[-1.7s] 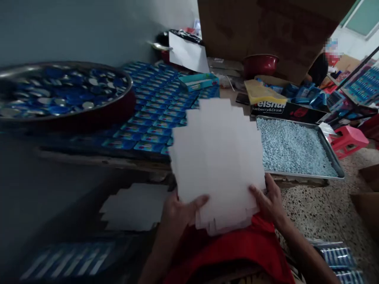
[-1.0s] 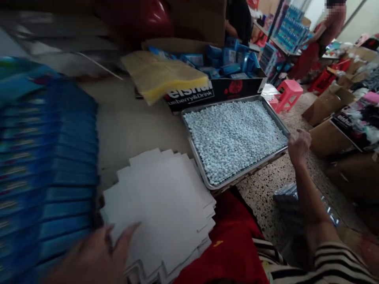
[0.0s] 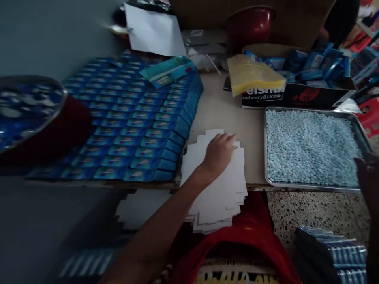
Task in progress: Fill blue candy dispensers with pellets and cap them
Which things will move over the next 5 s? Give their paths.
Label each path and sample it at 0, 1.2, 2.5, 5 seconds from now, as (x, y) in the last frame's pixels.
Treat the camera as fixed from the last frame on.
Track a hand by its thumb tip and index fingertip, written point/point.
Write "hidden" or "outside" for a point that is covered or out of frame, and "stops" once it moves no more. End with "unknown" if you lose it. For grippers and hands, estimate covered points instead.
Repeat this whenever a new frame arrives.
stack of white carton blanks: (214, 181) (225, 176) (222, 178) (222, 178)
white and teal folding carton: hidden (226, 173) (234, 172) (220, 157)
left hand: (234, 147)/(238, 138) (216, 144)/(212, 133) (218, 139)/(218, 138) (187, 141)/(197, 145)

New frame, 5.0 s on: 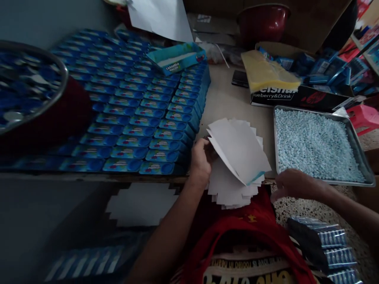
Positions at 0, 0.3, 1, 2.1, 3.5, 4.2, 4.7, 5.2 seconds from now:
white and teal folding carton: (238, 151) (244, 149) (247, 172) (251, 174) (239, 152) (236, 146) (237, 144) (241, 154)
left hand: (209, 134)/(214, 139) (229, 138)/(229, 134) (233, 161)/(233, 141) (240, 143)/(235, 141) (230, 161)/(233, 165) (232, 159)/(233, 157) (232, 155)/(230, 156) (238, 127)/(240, 130)
right hand: (267, 200)/(285, 197) (245, 130)/(249, 125) (256, 154)/(252, 155) (258, 153)/(255, 145) (216, 122)/(223, 125) (242, 158)/(244, 156) (239, 154)/(243, 153) (256, 150)/(252, 155)

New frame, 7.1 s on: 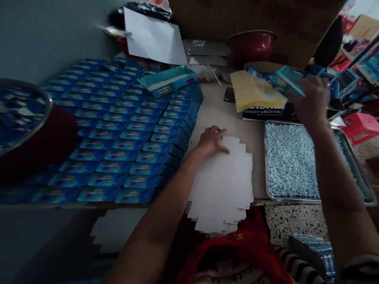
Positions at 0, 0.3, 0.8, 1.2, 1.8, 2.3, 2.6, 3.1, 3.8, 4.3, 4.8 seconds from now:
white and teal folding carton: (293, 81) (283, 89) stops
white and teal folding carton: (221, 183) (221, 183) (218, 182) (226, 181) (224, 180) (226, 192) (226, 198) (229, 204) (235, 199) (234, 203) (231, 206)
left hand: (228, 152)/(226, 133) (227, 155)/(227, 140) (220, 135)/(217, 136) (211, 150)/(212, 133) (213, 153)/(207, 132) (207, 159)/(211, 150) (215, 165)/(222, 158) (223, 167)/(228, 161) (221, 150)/(220, 151) (225, 169)/(225, 156) (199, 180)/(200, 172)
right hand: (289, 88)/(292, 83) (241, 150)/(245, 134) (238, 158)/(246, 146) (246, 156)/(250, 142) (236, 143)/(237, 146) (245, 157)/(249, 155) (245, 163)/(243, 164) (248, 165)/(250, 167) (236, 165)/(241, 150) (231, 165)/(230, 160) (223, 170)/(223, 171)

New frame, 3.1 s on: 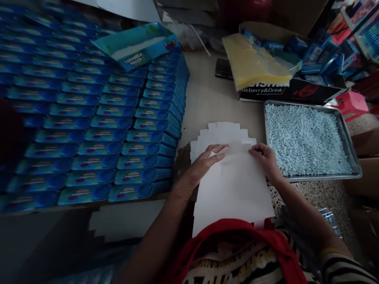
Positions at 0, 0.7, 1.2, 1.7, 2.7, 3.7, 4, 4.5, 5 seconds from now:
white and teal folding carton: (233, 188) (239, 182) (238, 186) (235, 189) (218, 159) (233, 185) (233, 187) (235, 186) (235, 184)
left hand: (226, 153)/(229, 146) (223, 135)/(221, 136) (227, 155)/(226, 141) (204, 169)/(202, 160) (200, 147)/(200, 137) (224, 159)/(219, 154) (221, 158)/(220, 153) (225, 165)/(217, 141) (211, 160)/(210, 148)
right hand: (251, 149)/(253, 152) (239, 150)/(243, 135) (232, 150)/(231, 146) (223, 156)/(223, 156) unknown

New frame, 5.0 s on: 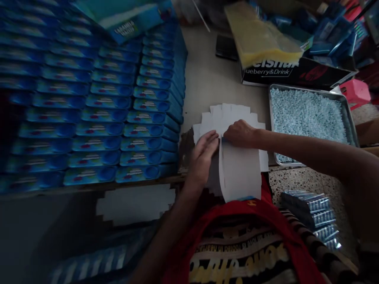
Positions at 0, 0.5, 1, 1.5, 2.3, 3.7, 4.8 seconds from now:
white and teal folding carton: (240, 169) (230, 165) (228, 165) (233, 159) (244, 148) (223, 136) (231, 138)
left hand: (218, 142)/(216, 132) (228, 138)/(226, 134) (228, 133)/(225, 129) (203, 153)/(225, 147) (234, 150)/(231, 156) (226, 147)/(224, 146) (226, 138)/(225, 138)
right hand: (232, 138)/(230, 141) (236, 134)/(234, 133) (237, 134)/(234, 134) (233, 134)/(232, 134) (224, 123)/(215, 120) (235, 147)/(236, 142) (239, 141)/(236, 140)

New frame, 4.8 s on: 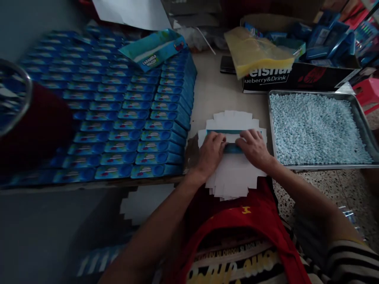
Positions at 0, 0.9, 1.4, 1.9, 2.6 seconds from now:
white and teal folding carton: (231, 141) (287, 80) (315, 31) stops
left hand: (225, 141)/(226, 141) (216, 134)/(210, 121) (235, 131)/(234, 109) (234, 132)/(228, 115) (214, 140)/(217, 128)
right hand: (238, 143)/(236, 143) (304, 97)/(293, 92) (255, 114)/(259, 101) (255, 122)/(256, 122) (260, 130)/(258, 123)

